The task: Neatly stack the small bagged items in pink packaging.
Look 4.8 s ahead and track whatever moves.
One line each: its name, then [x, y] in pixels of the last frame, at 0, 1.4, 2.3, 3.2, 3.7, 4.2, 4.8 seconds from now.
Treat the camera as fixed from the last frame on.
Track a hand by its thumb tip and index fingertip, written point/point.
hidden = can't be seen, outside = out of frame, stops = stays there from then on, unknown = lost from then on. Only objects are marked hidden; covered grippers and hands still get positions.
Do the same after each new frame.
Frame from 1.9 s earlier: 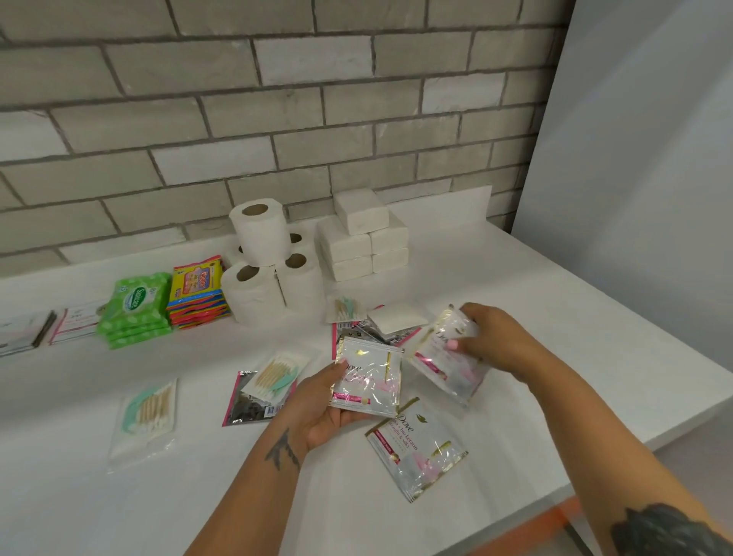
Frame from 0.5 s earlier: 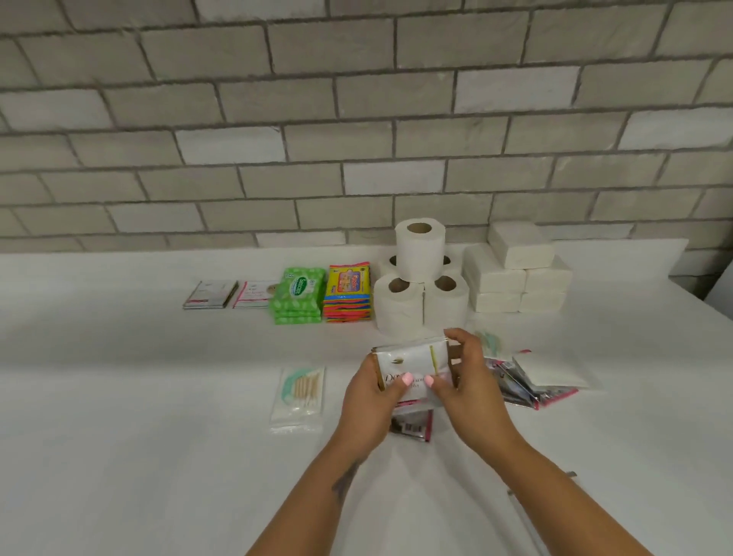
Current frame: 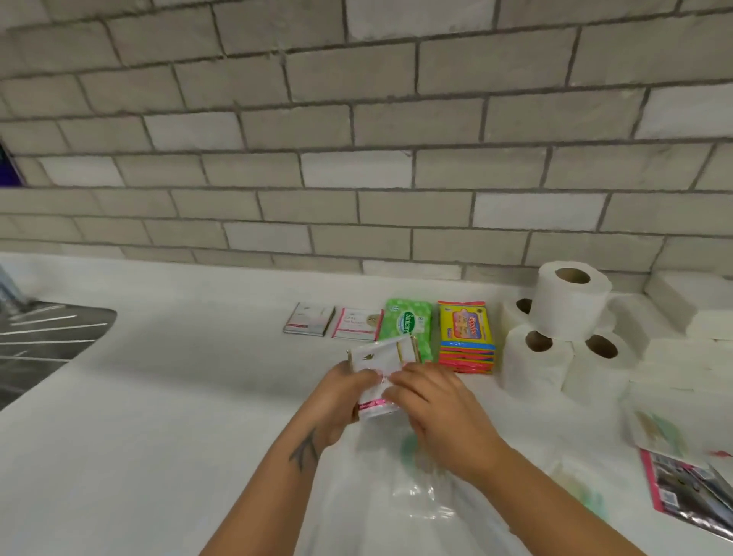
white and gold Dove sachet: [384, 369] [307, 315] [313, 316] [305, 313] stops
left hand: [379, 377]/[390, 364] [284, 308]/[293, 306] [307, 316]/[308, 302] [335, 301]/[340, 286] [523, 385]/[524, 367] outside outside
right hand: [411, 415]/[386, 392] [324, 306]/[323, 299] [315, 318]/[316, 300] [356, 308]/[354, 289] [565, 399]/[561, 367] outside outside

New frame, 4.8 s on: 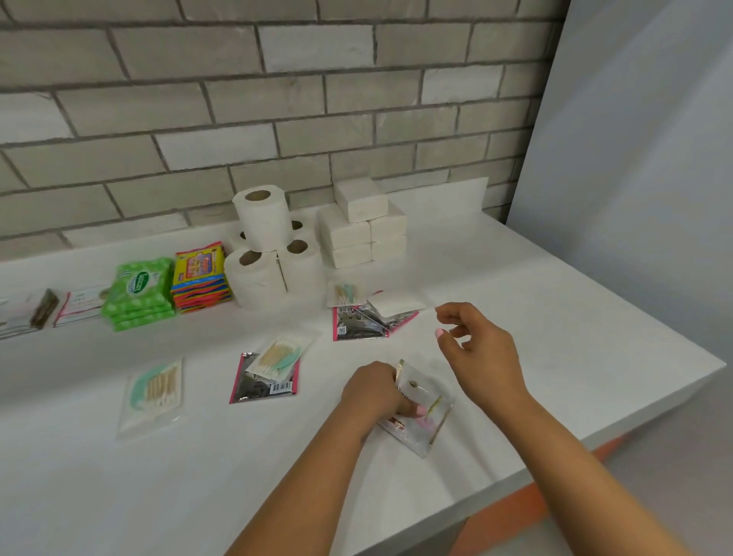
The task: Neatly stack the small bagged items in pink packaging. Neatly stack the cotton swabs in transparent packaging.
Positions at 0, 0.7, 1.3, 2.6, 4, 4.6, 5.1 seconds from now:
white and gold Dove sachet: [418, 409] [258, 320] [27, 293] [25, 318] [11, 316] stops
left hand: [428, 410]/[404, 393] [257, 314]/[257, 304] [15, 297]/[25, 295] [0, 305]/[8, 298] [164, 310]/[165, 294] [260, 392]/[260, 348] [257, 382]/[250, 356]
right hand: [440, 330]/[438, 309] [255, 310]/[269, 283] [39, 301]/[47, 258] [15, 307]/[23, 292] [232, 303]/[223, 293] [282, 334]/[276, 321] [272, 353]/[270, 336]

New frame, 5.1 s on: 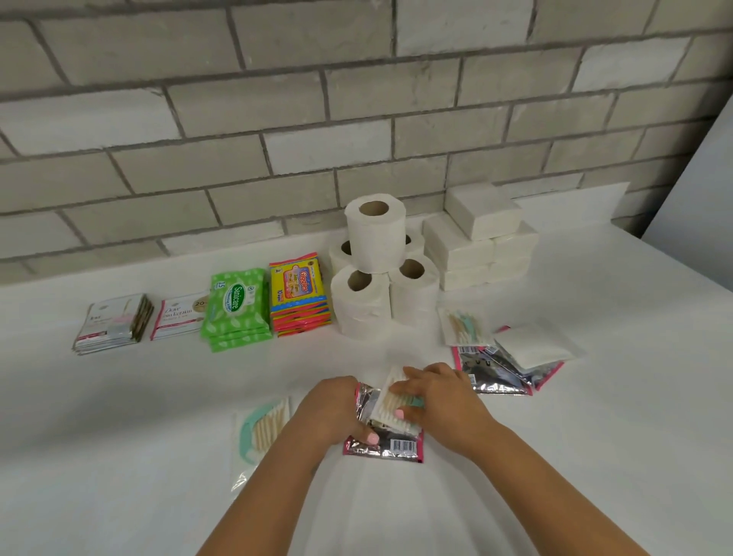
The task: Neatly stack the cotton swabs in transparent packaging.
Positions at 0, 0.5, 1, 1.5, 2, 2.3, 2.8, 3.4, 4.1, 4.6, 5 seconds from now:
pink-edged Dove sachet: [385, 429] [331, 381] [379, 363] [305, 361] [161, 314] [161, 296] [175, 310] [175, 310] [178, 313] stops
left hand: [375, 438]/[360, 401] [323, 370]/[312, 372] [382, 374]/[368, 350] [292, 360]/[281, 350] [155, 311]/[161, 308] [144, 289]/[148, 289] [150, 310]/[156, 295] [154, 321]/[166, 315] [176, 297]/[182, 283] [338, 329]/[344, 315] [459, 352]/[466, 336]
right hand: [393, 405]/[384, 380] [397, 399]/[386, 374] [379, 358]/[370, 362] [313, 356]/[320, 339] [199, 344]/[170, 321] [210, 321]/[179, 311] [186, 314]/[190, 320] [186, 311]/[196, 316] [186, 289]/[188, 285] [375, 323]/[371, 310] [519, 373]/[505, 360]

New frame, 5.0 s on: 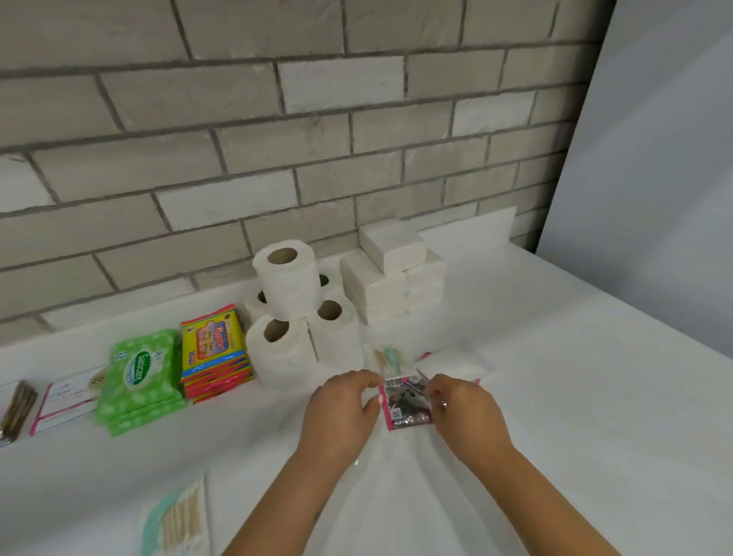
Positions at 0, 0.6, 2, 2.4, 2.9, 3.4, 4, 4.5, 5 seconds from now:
pink-edged Dove sachet: [426, 387] [436, 393] [336, 397] [332, 401] [336, 405] [359, 417] [286, 423] hidden hidden
pink-edged Dove sachet: [408, 402] [408, 402] [409, 398] [411, 400] [409, 402] [410, 409] [326, 414] [224, 416] [211, 408]
left hand: [378, 390]/[384, 372] [413, 404]/[417, 384] [326, 392]/[323, 384] [321, 399]/[320, 390] [321, 400]/[324, 392] [343, 407]/[351, 397] [324, 422]/[316, 401] [222, 434]/[208, 410] [203, 416]/[198, 398]
right hand: [439, 400]/[427, 388] [468, 431]/[444, 402] [417, 430]/[398, 397] [415, 414]/[405, 409] [431, 399]/[410, 385] [399, 395]/[394, 387] [316, 400]/[334, 355] [255, 412]/[243, 402] [236, 406]/[230, 386]

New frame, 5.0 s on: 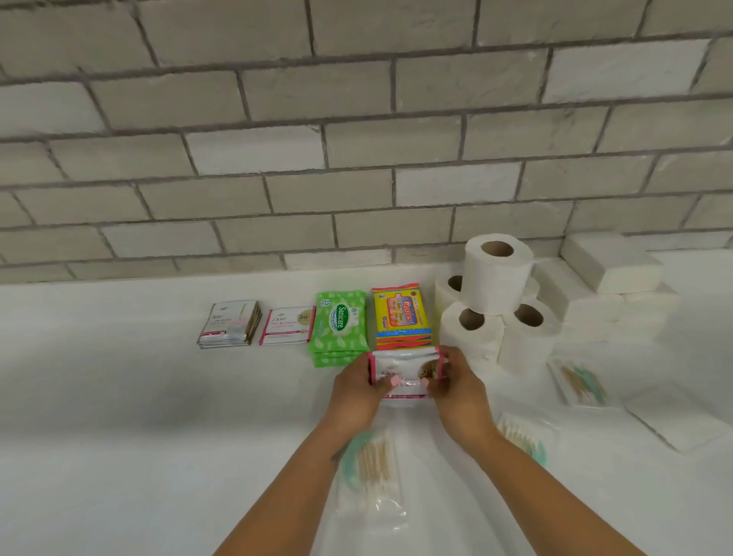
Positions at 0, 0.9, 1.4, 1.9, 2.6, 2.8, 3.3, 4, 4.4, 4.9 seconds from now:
pink-edged Dove sachet: [407, 373] [279, 304] [275, 317] [283, 320] stops
clear bag of cotton swabs: [371, 472] [371, 472] [371, 472] [371, 472] [371, 472] [371, 472] [371, 472] [369, 473] [370, 457] [367, 423]
clear bag of cotton swabs: [525, 438] [525, 438] [525, 438] [525, 438] [525, 438] [525, 438] [525, 438] [525, 438] [516, 456] [516, 454]
left hand: [397, 377]/[395, 360] [265, 302]/[270, 306] [264, 311]/[264, 310] [269, 323]/[282, 303] [270, 327]/[283, 305] [271, 329]/[278, 296] [317, 358]/[317, 336] [365, 451]/[353, 422] [365, 431]/[354, 411] [359, 411]/[349, 399]
right hand: [427, 378]/[427, 358] [322, 337]/[293, 319] [301, 315]/[282, 308] [300, 312]/[292, 309] [291, 321]/[291, 311] [286, 313]/[279, 297] [333, 323]/[325, 313] [463, 362]/[453, 353] [500, 427]/[514, 391] [489, 444]/[520, 403]

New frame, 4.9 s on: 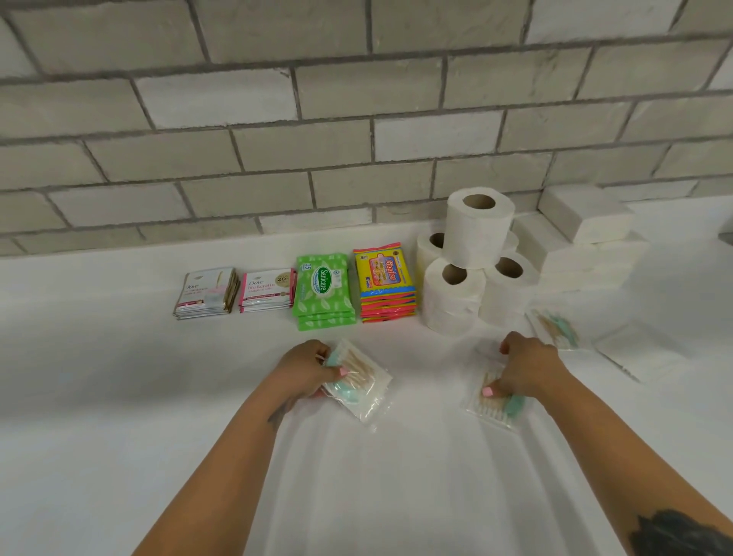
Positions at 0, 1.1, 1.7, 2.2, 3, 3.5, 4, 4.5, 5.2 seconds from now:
clear bag of cotton swabs: [357, 379] [329, 371] [282, 338] [271, 345] [156, 363] [130, 326] [139, 310] [133, 303] [131, 310]
clear bag of cotton swabs: [499, 397] [335, 353] [278, 323] [259, 340] [146, 358] [124, 322] [135, 306] [130, 300] [131, 308]
left hand: [349, 369]/[338, 358] [294, 328]/[338, 342] [282, 341]/[276, 333] [270, 358]/[258, 342] [144, 373]/[135, 375] [117, 331]/[110, 318] [129, 315]/[123, 306] [131, 293]/[124, 288] [221, 242]/[219, 223]
right hand: [474, 391]/[502, 352] [349, 323]/[353, 328] [291, 337]/[299, 316] [267, 351]/[266, 333] [160, 379]/[149, 370] [157, 361]/[146, 353] [161, 342]/[156, 332] [152, 341]/[147, 319] [234, 252]/[235, 216]

